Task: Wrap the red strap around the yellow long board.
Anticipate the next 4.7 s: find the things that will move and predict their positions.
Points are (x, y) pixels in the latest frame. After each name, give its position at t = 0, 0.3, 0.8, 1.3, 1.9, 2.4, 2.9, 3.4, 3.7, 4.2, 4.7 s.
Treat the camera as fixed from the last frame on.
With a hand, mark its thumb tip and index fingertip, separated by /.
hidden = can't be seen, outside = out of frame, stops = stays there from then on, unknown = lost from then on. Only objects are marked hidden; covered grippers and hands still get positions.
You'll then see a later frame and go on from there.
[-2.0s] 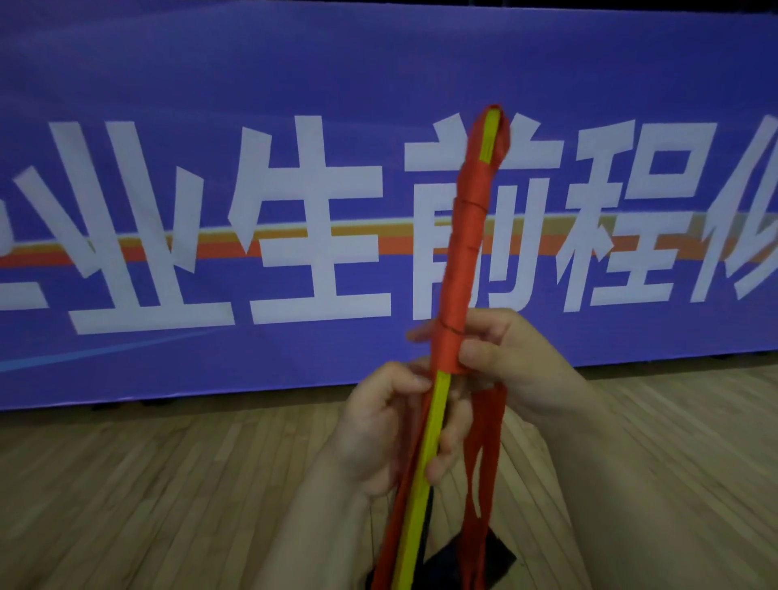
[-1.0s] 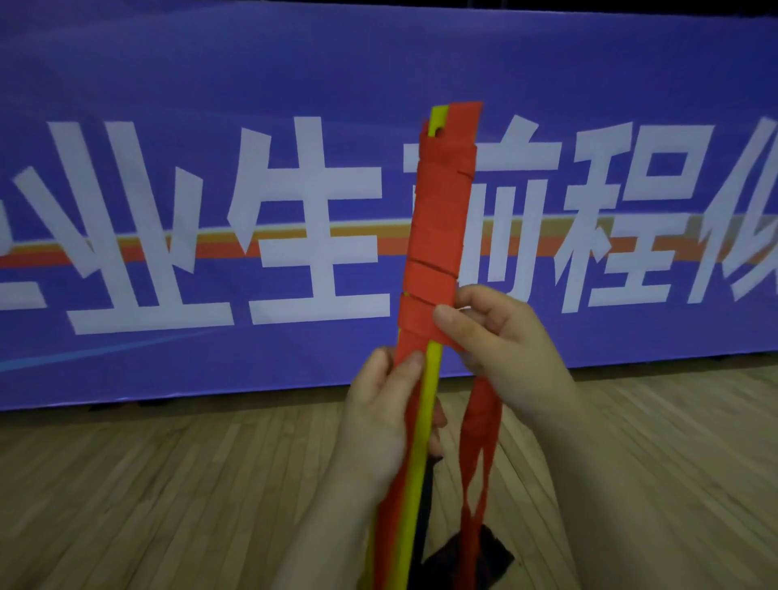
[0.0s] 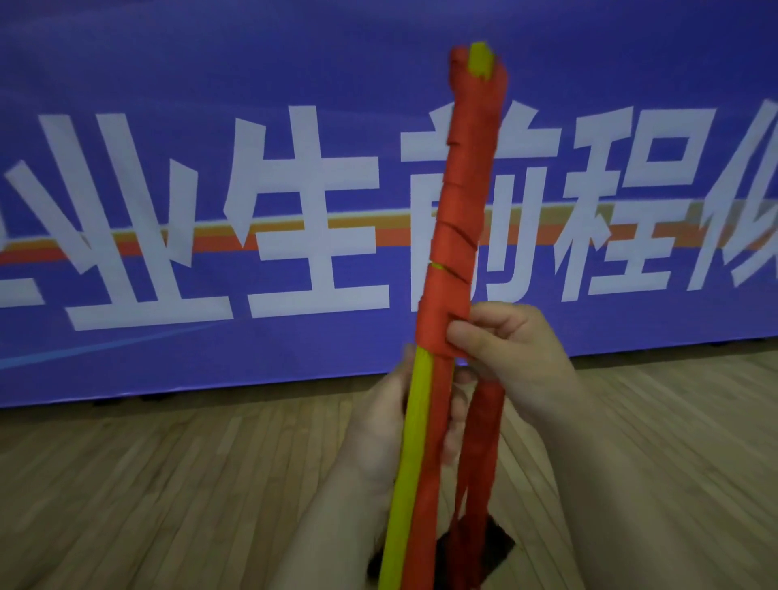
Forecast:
long yellow board: (440, 335) (421, 338) (429, 320) (430, 300) (443, 282) (465, 269) (492, 276) (455, 267) (425, 247) (460, 235) (455, 226)
red fabric strap: (452, 268) (429, 272) (434, 254) (429, 246) (449, 240) (472, 233) (507, 235) (462, 231) (430, 223) (464, 217) (458, 214)
left hand: (423, 337)/(476, 386) (455, 413)/(437, 398) (461, 400)/(437, 390) (487, 398)/(458, 369) (477, 390)/(449, 373) (488, 404)/(479, 395) (489, 426)/(503, 423) (456, 411)/(482, 422) (429, 411)/(413, 401) (473, 406)/(445, 384) (475, 411)/(473, 407)
right hand: (432, 333)/(434, 342) (432, 330)/(435, 332) (418, 320)/(431, 332) (421, 323)/(434, 331) (435, 321)/(444, 341) (436, 317)/(447, 322) (444, 353)/(444, 339) (433, 345)/(410, 339) (409, 330)/(421, 343) (417, 326)/(430, 319) (430, 344)/(427, 339)

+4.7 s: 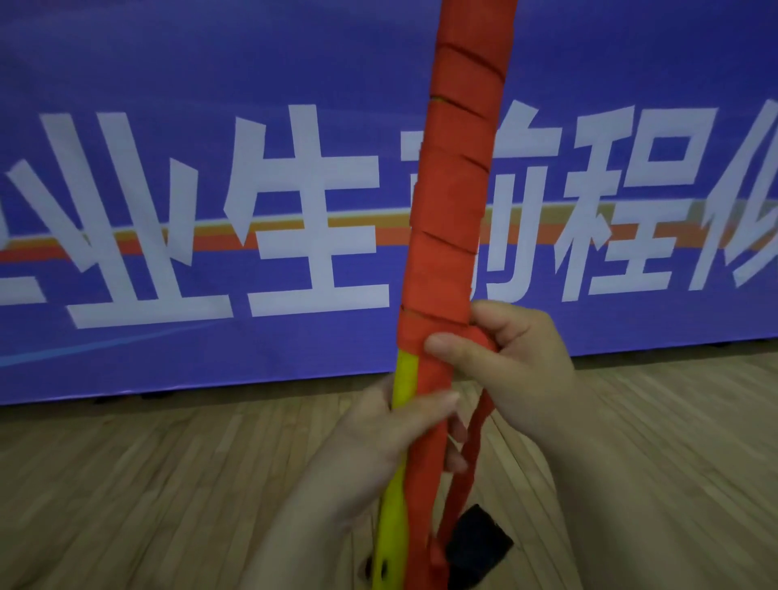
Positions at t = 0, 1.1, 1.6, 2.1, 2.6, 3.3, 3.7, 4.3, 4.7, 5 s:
long yellow board: (447, 225) (417, 222) (452, 216) (496, 212) (453, 197) (422, 198) (414, 212) (520, 201) (461, 183) (512, 187)
red fabric strap: (450, 213) (419, 210) (454, 210) (498, 206) (453, 197) (422, 198) (414, 212) (520, 201) (461, 183) (513, 187)
left hand: (465, 410)/(466, 406) (412, 360)/(413, 380) (425, 361)/(426, 385) (435, 339)/(495, 402) (411, 363)/(419, 391) (439, 391)/(411, 394) unknown
right hand: (421, 342)/(419, 338) (437, 339)/(429, 304) (453, 322)/(440, 384) (414, 315)/(445, 333) (473, 305)/(468, 327) (455, 327)/(455, 355) (422, 346)/(399, 335) (448, 303)/(455, 292) (463, 293)/(481, 315) (449, 323)/(440, 298)

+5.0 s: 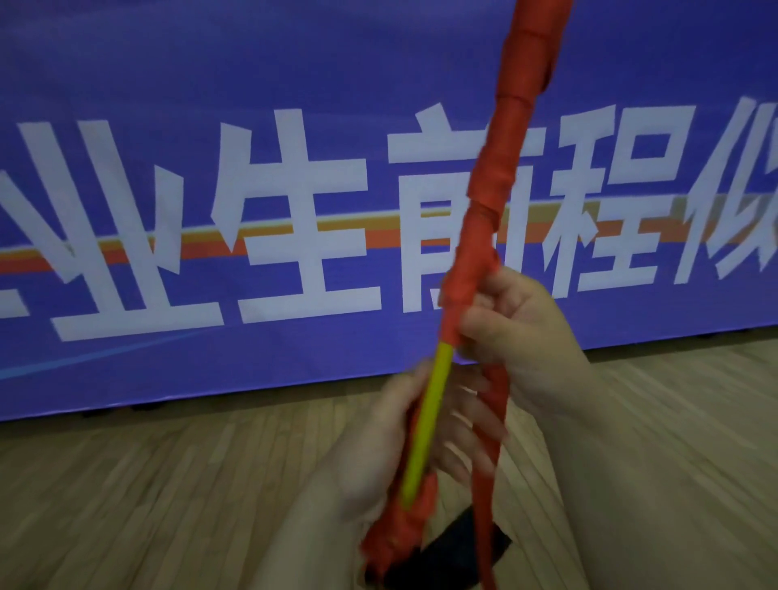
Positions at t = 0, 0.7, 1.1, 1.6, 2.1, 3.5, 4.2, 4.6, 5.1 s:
long yellow board: (492, 189) (477, 194) (438, 176) (527, 187) (383, 164) (413, 169) (438, 180) (347, 225) (375, 226)
red fabric strap: (492, 189) (477, 194) (438, 176) (527, 187) (384, 164) (413, 169) (438, 180) (346, 226) (375, 226)
left hand: (441, 358)/(496, 386) (460, 374)/(464, 387) (403, 332)/(412, 356) (442, 354)/(456, 400) (434, 322)/(421, 371) (454, 360)/(423, 359) (434, 362)/(410, 289) (398, 311)/(378, 292) (410, 267)/(426, 272)
right hand: (434, 326)/(425, 301) (460, 311)/(410, 294) (447, 297)/(451, 306) (446, 332)/(431, 312) (438, 309)/(441, 330) (429, 312)/(435, 323) (418, 336)/(420, 330) (411, 387)/(428, 423) (370, 405)/(407, 452)

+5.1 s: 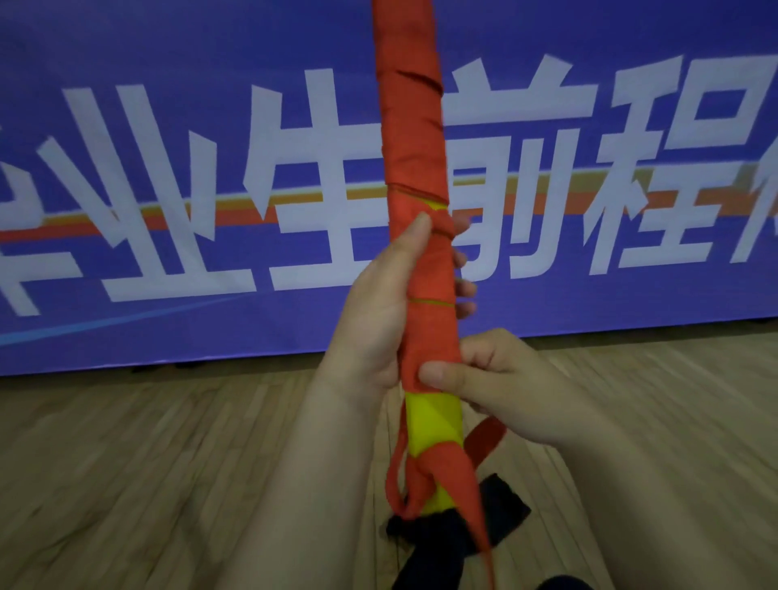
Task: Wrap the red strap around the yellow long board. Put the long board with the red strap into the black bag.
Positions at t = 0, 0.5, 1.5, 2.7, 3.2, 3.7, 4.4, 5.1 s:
long yellow board: (416, 176) (362, 179) (381, 181) (379, 172) (428, 311) (483, 349) (489, 479) (525, 537)
red fabric strap: (416, 176) (362, 179) (381, 181) (379, 172) (428, 311) (481, 352) (492, 480) (527, 537)
long black drawstring bag: (447, 538) (447, 538) (447, 538) (447, 538) (447, 538) (447, 538) (444, 538) (469, 519)
left hand: (451, 222)/(467, 230) (412, 281)/(414, 243) (421, 287)/(454, 213) (397, 236)/(451, 206) (414, 285)/(438, 278) (480, 358)/(493, 376) (417, 548)/(412, 557) (429, 533)/(432, 536)
right hand: (405, 363)/(441, 412) (440, 354)/(450, 397) (421, 355)/(438, 375) (416, 367)/(403, 352) unknown

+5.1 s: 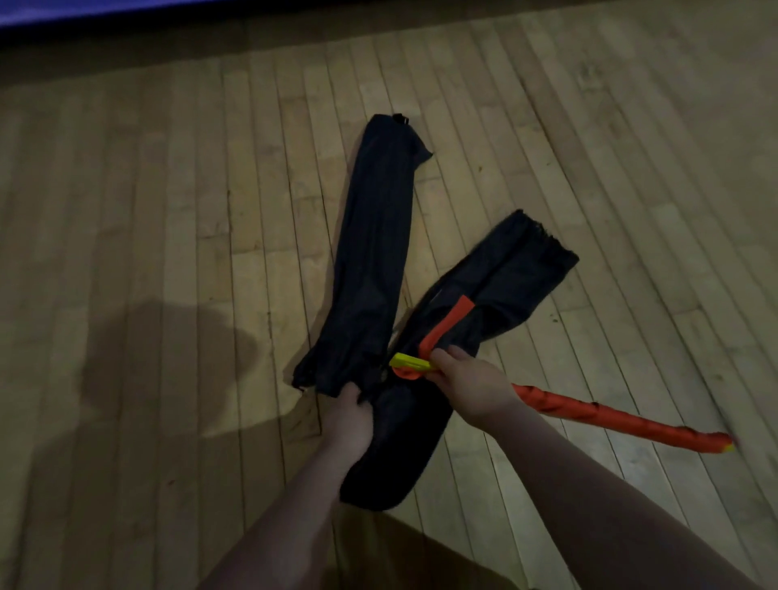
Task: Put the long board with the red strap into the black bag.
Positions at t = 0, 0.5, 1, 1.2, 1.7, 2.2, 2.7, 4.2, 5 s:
long yellow board: (565, 408) (591, 410) (594, 406) (593, 405) (636, 421) (682, 447) (635, 470) (575, 436) (516, 420)
red fabric strap: (571, 409) (597, 412) (600, 409) (599, 408) (642, 424) (701, 454) (629, 468) (575, 436) (516, 420)
long black drawstring bag: (444, 353) (386, 298) (392, 316) (350, 334) (331, 331) stops
left hand: (370, 391)/(375, 394) (292, 291)/(280, 238) (365, 336)/(381, 323) (308, 351)/(313, 340) (470, 407)/(469, 392) (473, 385)/(474, 385) (460, 395)/(469, 392) (460, 345)/(463, 373) (476, 361)/(470, 340)
right hand: (425, 370)/(428, 361) (463, 353)/(464, 344) (461, 346)/(464, 341) (457, 346)/(462, 340) (502, 363)/(507, 355) (539, 387)/(542, 383) (533, 439)/(525, 433) (492, 377)/(488, 371) (466, 345)/(461, 339)

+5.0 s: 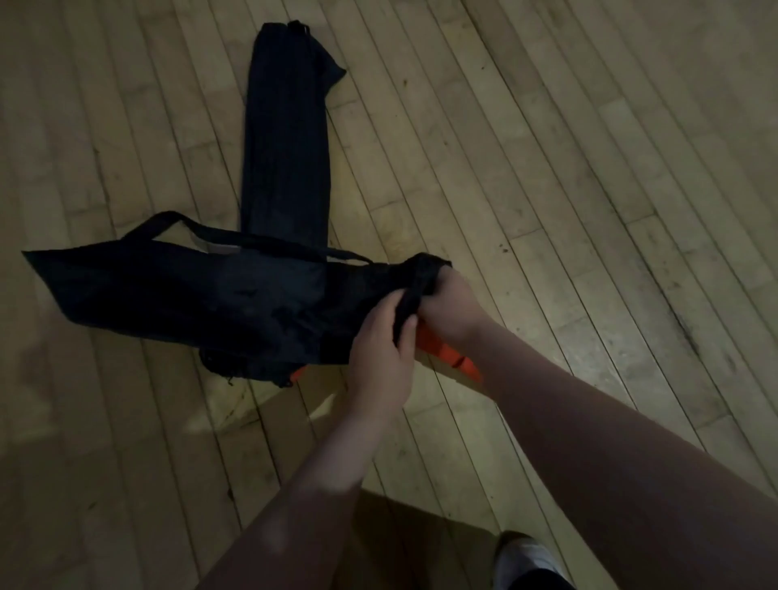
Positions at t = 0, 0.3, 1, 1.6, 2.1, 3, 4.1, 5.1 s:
long yellow board: (468, 367) (488, 372) (443, 344) (364, 318) (393, 267) hidden hidden hidden
red fabric strap: (468, 367) (466, 361) (539, 385) (363, 336) (396, 280) hidden hidden hidden
long black drawstring bag: (243, 304) (242, 301) (222, 260) (378, 119) (352, 146) (298, 201) (360, 313) hidden
long black drawstring bag: (284, 201) (284, 201) (284, 201) (284, 201) (284, 201) (284, 201) (317, 314) hidden
left hand: (412, 310)/(406, 288) (406, 332)/(390, 308) (391, 322)/(394, 308) (363, 272)/(374, 268) (319, 219)/(339, 235) (257, 310)/(263, 322) (323, 241)/(301, 261) unknown
right hand: (405, 293)/(399, 287) (458, 381)/(459, 326) (382, 310)/(373, 278) (403, 246)/(392, 251) (388, 241)/(387, 243) (279, 293)/(279, 284) (315, 229)/(347, 259) unknown

